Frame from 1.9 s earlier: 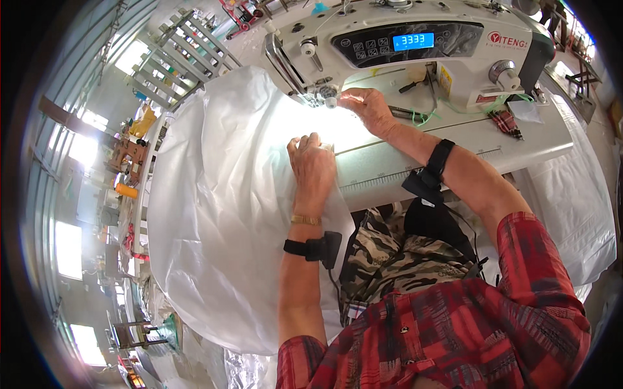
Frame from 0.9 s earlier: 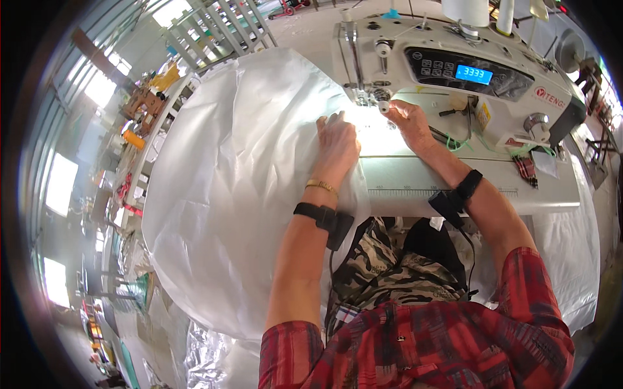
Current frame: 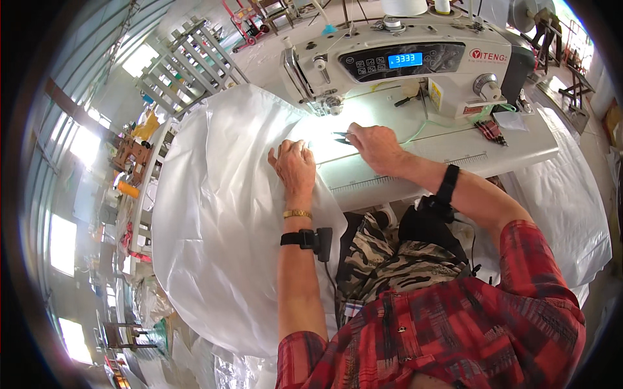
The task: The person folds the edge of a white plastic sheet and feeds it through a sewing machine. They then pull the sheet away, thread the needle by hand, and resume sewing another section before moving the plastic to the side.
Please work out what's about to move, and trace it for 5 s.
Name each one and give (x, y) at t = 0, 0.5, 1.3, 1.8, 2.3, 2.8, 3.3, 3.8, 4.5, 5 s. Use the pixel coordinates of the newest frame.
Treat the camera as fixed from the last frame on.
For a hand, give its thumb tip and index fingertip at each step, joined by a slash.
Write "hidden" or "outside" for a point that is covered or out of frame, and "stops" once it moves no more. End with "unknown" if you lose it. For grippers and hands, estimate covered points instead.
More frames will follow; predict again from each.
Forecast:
white woven plastic sack: (232, 214) (232, 213) (228, 267) (256, 257) (257, 281) outside outside stops
black thread snips: (346, 138) (332, 139) hidden hidden hidden (393, 134) stops
left hand: (304, 149)/(304, 143) (310, 147)/(309, 141) (251, 264)/(218, 254) (299, 312)/(285, 305) (274, 304)/(261, 302) outside (248, 383)/(242, 383) (247, 288)/(240, 280) (209, 256)/(199, 253) (253, 265)/(252, 266)
right hand: (351, 142)/(355, 137) (337, 144)/(341, 140) (279, 139)/(273, 118) (259, 182)/(253, 169) (309, 298)/(288, 303) (269, 209)/(259, 200) (277, 220)/(264, 205) (286, 215)/(273, 200) unknown

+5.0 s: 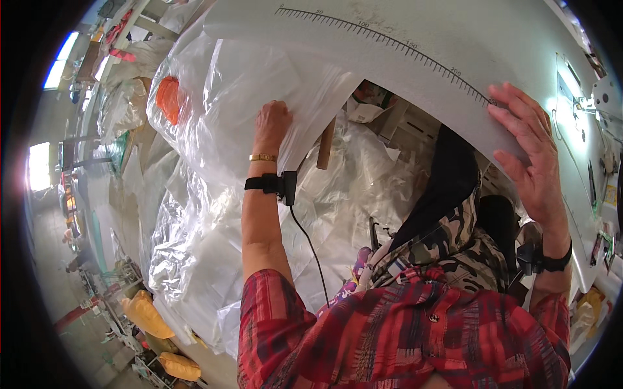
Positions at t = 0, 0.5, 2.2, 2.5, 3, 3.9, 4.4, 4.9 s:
white woven plastic sack: (277, 102) (278, 114) (353, 229) (365, 325) outside hidden hidden (529, 274)
left hand: (288, 115)/(285, 115) (258, 106)/(254, 109) (414, 356)/(390, 360) outside unknown

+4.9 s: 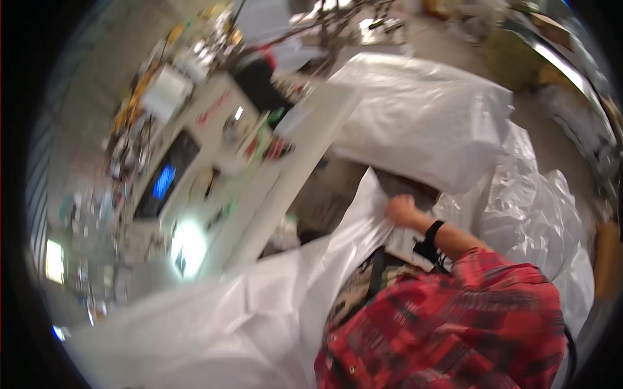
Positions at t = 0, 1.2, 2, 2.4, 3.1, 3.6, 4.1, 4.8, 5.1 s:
white woven plastic sack: (248, 321) (219, 347) (277, 299) (274, 295) (268, 301) (249, 334) (258, 314) (244, 322) (243, 321)
right hand: (389, 213)/(395, 212) (369, 196)/(374, 195) (380, 234)/(382, 233) (394, 145)/(396, 132) (395, 136)/(396, 133) (272, 216)/(260, 210) (210, 310)/(188, 312) (217, 307)/(195, 285) unknown

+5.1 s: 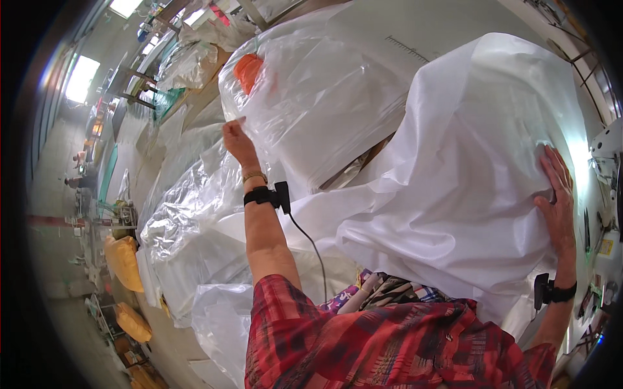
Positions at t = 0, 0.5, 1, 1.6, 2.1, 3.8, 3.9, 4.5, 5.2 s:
white woven plastic sack: (470, 184) (474, 186) (464, 187) (474, 183) (550, 155) stops
clear plastic liner bag: (302, 102) (280, 115) (273, 120) (279, 137) (483, 327) (554, 298) (556, 305) (542, 334) (503, 305)
left hand: (232, 121)/(237, 122) (318, 141)/(320, 140) (282, 150)/(270, 154) (383, 134)/(379, 136) (541, 315)/(549, 310) (598, 248)/(595, 242) (592, 258)/(590, 252) (520, 330)/(533, 323) (367, 258)/(376, 248)

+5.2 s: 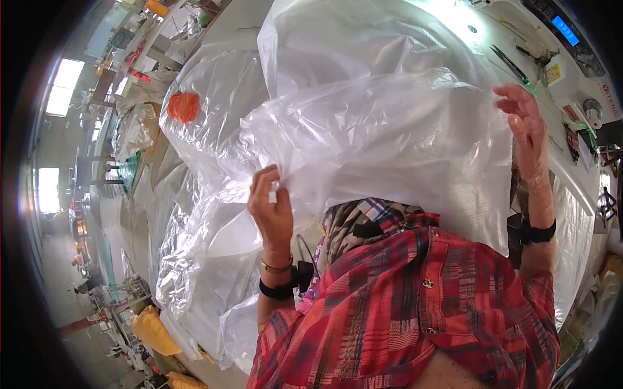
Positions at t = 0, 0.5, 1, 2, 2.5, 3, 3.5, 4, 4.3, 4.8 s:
clear plastic liner bag: (370, 136) (346, 124) (419, 130) (385, 149) (427, 128) (460, 136) (528, 160) (457, 132) (430, 145) (434, 143)
left hand: (279, 185)/(280, 172) (217, 75)/(214, 75) (398, 11)/outside (310, 232)/(310, 226) (169, 100)/(175, 98) outside (517, 23)/(530, 16) (490, 69)/(516, 44) (411, 31)/outside (448, 45)/(449, 44)
right hand: (504, 112)/(501, 95) (460, 115)/(457, 111) (528, 164)/(523, 175) (516, 180)/(514, 194) (525, 207)/(520, 220) (497, 252)/(496, 252) (537, 155)/(556, 106) (500, 87)/(485, 90) (497, 84)/(474, 80) (499, 84)/(478, 68)

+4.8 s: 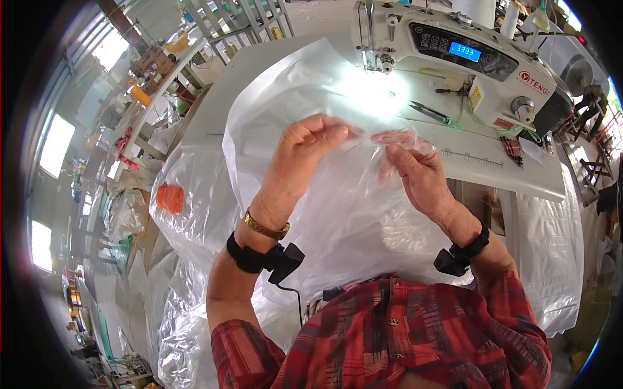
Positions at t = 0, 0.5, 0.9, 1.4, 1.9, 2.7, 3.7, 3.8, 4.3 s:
clear plastic liner bag: (350, 214) (346, 197) (350, 180) (356, 190) (360, 212) (359, 192) (343, 177) (345, 179) (351, 193)
left hand: (345, 134)/(351, 129) (328, 67)/(333, 69) (303, 45)/(308, 44) (327, 83)/(324, 86) (343, 130)/(342, 135) (340, 90)/(338, 88) (322, 71)/(316, 69) (324, 72)/(318, 71) (358, 84)/(334, 88)
right hand: (393, 148)/(375, 142) (363, 185)/(352, 178) (392, 184)/(387, 176) (376, 154)/(362, 130) (400, 165)/(399, 159) (387, 174)/(377, 152) (414, 105)/(412, 90) (406, 99)/(404, 85) (364, 79)/(378, 97)

